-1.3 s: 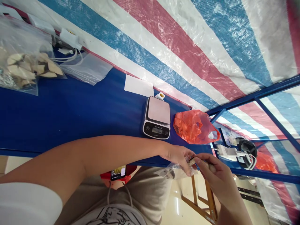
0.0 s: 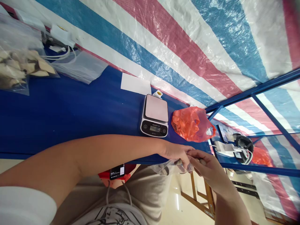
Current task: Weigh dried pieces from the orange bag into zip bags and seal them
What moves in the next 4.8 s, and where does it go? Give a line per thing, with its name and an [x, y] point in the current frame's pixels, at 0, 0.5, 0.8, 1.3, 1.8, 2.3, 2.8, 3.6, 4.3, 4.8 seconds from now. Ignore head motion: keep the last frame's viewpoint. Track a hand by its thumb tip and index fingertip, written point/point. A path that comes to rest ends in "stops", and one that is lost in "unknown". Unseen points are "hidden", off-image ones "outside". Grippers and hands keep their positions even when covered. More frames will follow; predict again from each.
clear zip bag with dried pieces: [172, 167] [172, 166] [174, 165] [188, 131] [157, 109] stops
long pale dried slice: hidden hidden hidden hidden hidden [180, 139] [181, 132] [186, 138] [180, 140] [181, 140]
right hand: [186, 156]/[182, 158] [187, 154]/[182, 156] [190, 161]/[185, 159] [212, 131]/[215, 127] [178, 124]/[178, 124] [177, 135]/[182, 131] [179, 130]/[179, 126] [186, 131]/[184, 136] [194, 134]/[183, 141] [193, 136]/[186, 143]

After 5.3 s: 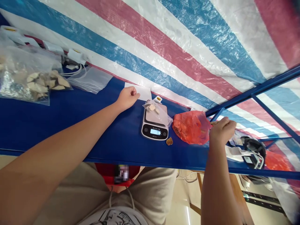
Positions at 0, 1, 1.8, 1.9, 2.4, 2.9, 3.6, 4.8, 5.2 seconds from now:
long pale dried slice: [181, 143] [180, 143] [169, 124] [168, 122] [157, 115] stops
left hand: [138, 96]/[133, 97] [139, 96]/[133, 96] [150, 103]/[147, 102] [150, 104]/[148, 103] [145, 95]/[144, 96] [140, 87]/[136, 86] [142, 92]/[131, 96] [150, 100]/[153, 98] [144, 95]/[145, 95]

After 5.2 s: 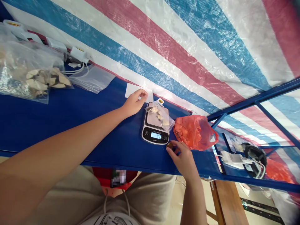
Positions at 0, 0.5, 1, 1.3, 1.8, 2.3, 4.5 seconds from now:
round brown dried slice: [170, 146] [178, 129] [163, 118] [163, 118] [163, 118] [164, 119] hidden
right hand: [171, 147]/[172, 144] [179, 130]/[178, 130] [177, 119]/[175, 120] [179, 121]/[178, 122] [173, 119]/[172, 120] [169, 117]/[167, 119] [191, 129]/[188, 127]

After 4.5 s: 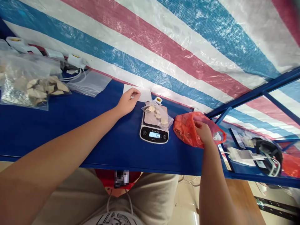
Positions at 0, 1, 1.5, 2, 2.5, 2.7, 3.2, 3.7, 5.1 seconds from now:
left hand: [139, 95]/[140, 95] [140, 95]/[141, 96] [141, 96]/[141, 96] [143, 97]/[143, 98] [142, 93]/[141, 96] [137, 89]/[128, 94] [134, 97]/[125, 97] [137, 96]/[129, 98] [137, 97]/[131, 98]
right hand: [192, 127]/[190, 124] [198, 129]/[197, 131] [220, 135]/[216, 130] [174, 128]/[176, 131] [179, 131]/[179, 132] [178, 133]/[184, 146] [175, 133]/[182, 145] [175, 133]/[181, 145] [174, 126]/[175, 124]

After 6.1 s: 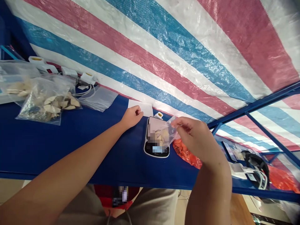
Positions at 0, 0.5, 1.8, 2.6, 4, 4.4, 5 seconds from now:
clear zip bag with dried pieces: [164, 134] [162, 129] [173, 134] [161, 127] [77, 104] stops
empty clear zip bag: hidden hidden hidden hidden [98, 96] [125, 95] [186, 194]
left hand: [142, 114]/[137, 115] [142, 114]/[137, 115] [139, 140]/[137, 142] [144, 112]/[141, 115] [144, 115]/[142, 117] unknown
right hand: [180, 127]/[171, 129] [180, 128]/[179, 127] [202, 175]/[192, 174] [175, 123]/[176, 122] [100, 105]/[99, 106] [135, 100]/[132, 107] [204, 192]/[198, 191]

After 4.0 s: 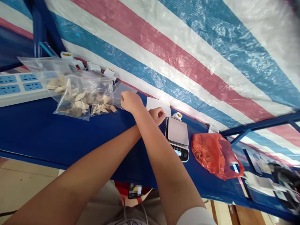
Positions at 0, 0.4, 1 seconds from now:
empty clear zip bag: [122, 92] [155, 95] [211, 208]
right hand: [124, 102]/[122, 103] [166, 102]/[161, 109] [234, 211]/[225, 207]

